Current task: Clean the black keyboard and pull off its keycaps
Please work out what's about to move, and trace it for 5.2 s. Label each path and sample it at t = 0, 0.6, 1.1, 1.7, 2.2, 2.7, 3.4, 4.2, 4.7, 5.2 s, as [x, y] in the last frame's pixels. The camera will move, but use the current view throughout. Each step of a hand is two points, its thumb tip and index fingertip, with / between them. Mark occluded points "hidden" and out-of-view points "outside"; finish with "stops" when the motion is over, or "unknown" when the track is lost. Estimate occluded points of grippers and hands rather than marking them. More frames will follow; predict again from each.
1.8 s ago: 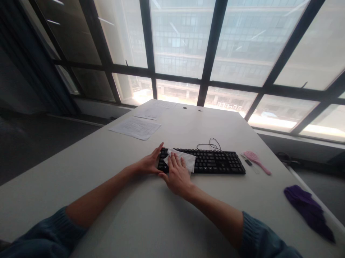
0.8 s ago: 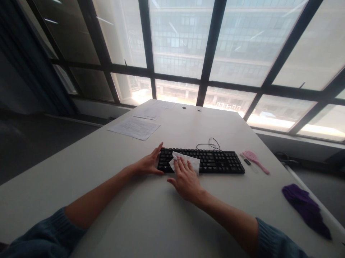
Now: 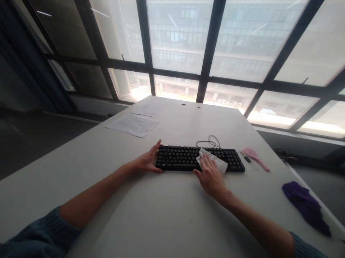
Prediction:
white cleaning wipe: [211, 160] [211, 159] [206, 158] [192, 158] [194, 157] [185, 158] [184, 158] [185, 158] [185, 158] [180, 159]
right hand: [194, 169]/[200, 157] [195, 167]/[199, 156] [193, 165]/[196, 153] [176, 167]/[181, 154] [177, 165]/[183, 152] [169, 172]/[171, 156] [169, 172]/[170, 157] [169, 168]/[173, 155] [169, 168]/[173, 157] [164, 175]/[168, 158]

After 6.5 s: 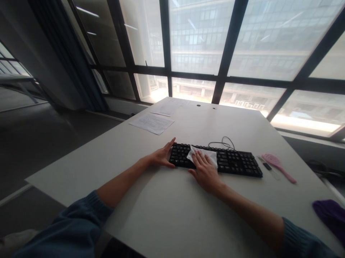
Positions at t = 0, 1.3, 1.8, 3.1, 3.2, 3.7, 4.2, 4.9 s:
white cleaning wipe: [203, 157] [211, 158] [191, 151] [196, 155] [192, 155] [200, 155] [217, 157] [216, 158]
right hand: [189, 170]/[192, 154] [199, 171]/[200, 155] [177, 160]/[182, 146] [182, 169]/[187, 153] [177, 172]/[183, 154] [191, 171]/[195, 154] [209, 169]/[214, 157] [208, 169]/[211, 157]

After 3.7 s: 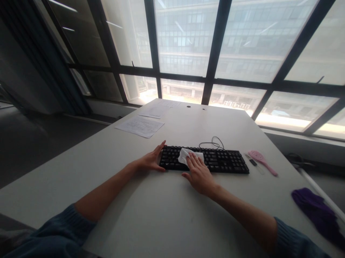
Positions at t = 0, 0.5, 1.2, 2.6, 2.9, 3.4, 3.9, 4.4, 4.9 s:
white cleaning wipe: [191, 157] [208, 157] [207, 158] [199, 160] [199, 160] [200, 160] [210, 157] [207, 157] [204, 157]
right hand: [182, 173]/[186, 157] [200, 170]/[204, 157] [199, 170]/[201, 158] [193, 178]/[193, 160] [193, 177]/[192, 161] [194, 175]/[194, 161] [200, 169]/[206, 157] [197, 172]/[203, 157] [196, 174]/[199, 157]

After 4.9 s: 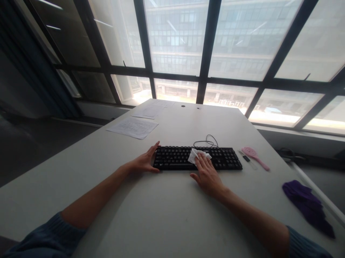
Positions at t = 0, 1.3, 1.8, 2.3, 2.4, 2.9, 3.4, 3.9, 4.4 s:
white cleaning wipe: [199, 156] [197, 157] [205, 153] [185, 151] [189, 149] [205, 148] [181, 151] [179, 149] [207, 143]
right hand: [191, 173]/[194, 157] [190, 174]/[192, 158] [196, 164]/[203, 152] [176, 164]/[181, 150] [181, 161]/[187, 148] [195, 155]/[204, 146] [163, 159]/[171, 148] [165, 156]/[171, 145] [198, 146]/[203, 140]

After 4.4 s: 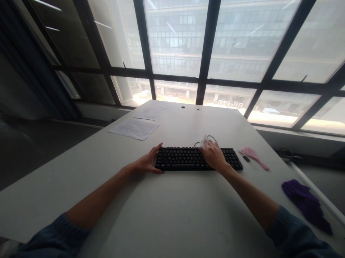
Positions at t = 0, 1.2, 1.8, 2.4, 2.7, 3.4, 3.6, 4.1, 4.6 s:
white cleaning wipe: [208, 144] [185, 157] [210, 151] [189, 159] [190, 159] [189, 158] [189, 160] [195, 157] [194, 159]
left hand: [160, 173]/[161, 143] [160, 172]/[161, 143] [160, 173]/[161, 143] [150, 172]/[156, 145] [172, 163]/[178, 154] [185, 168]/[189, 161] [185, 170]/[190, 168] [184, 169]/[189, 161] [186, 174]/[192, 165]
right hand: [199, 147]/[203, 141] [173, 178]/[175, 161] [197, 157]/[204, 149] [183, 180]/[180, 164] [181, 184]/[178, 166] [187, 170]/[184, 167] [188, 170]/[186, 172] [198, 162]/[191, 156] [192, 166]/[191, 168]

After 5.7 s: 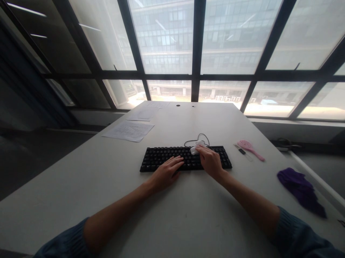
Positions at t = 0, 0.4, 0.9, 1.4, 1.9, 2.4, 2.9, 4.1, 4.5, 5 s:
white cleaning wipe: [198, 148] [202, 150] [207, 155] [206, 163] [216, 152] [215, 155] [218, 152] [219, 154] [210, 165] [213, 162]
right hand: [201, 153]/[193, 150] [205, 153]/[199, 151] [209, 160]/[201, 158] [209, 168]/[200, 168] [219, 156]/[212, 152] [215, 160]/[212, 160] [220, 155]/[215, 153] [219, 159]/[214, 155] [213, 167]/[208, 166] [219, 167]/[212, 161]

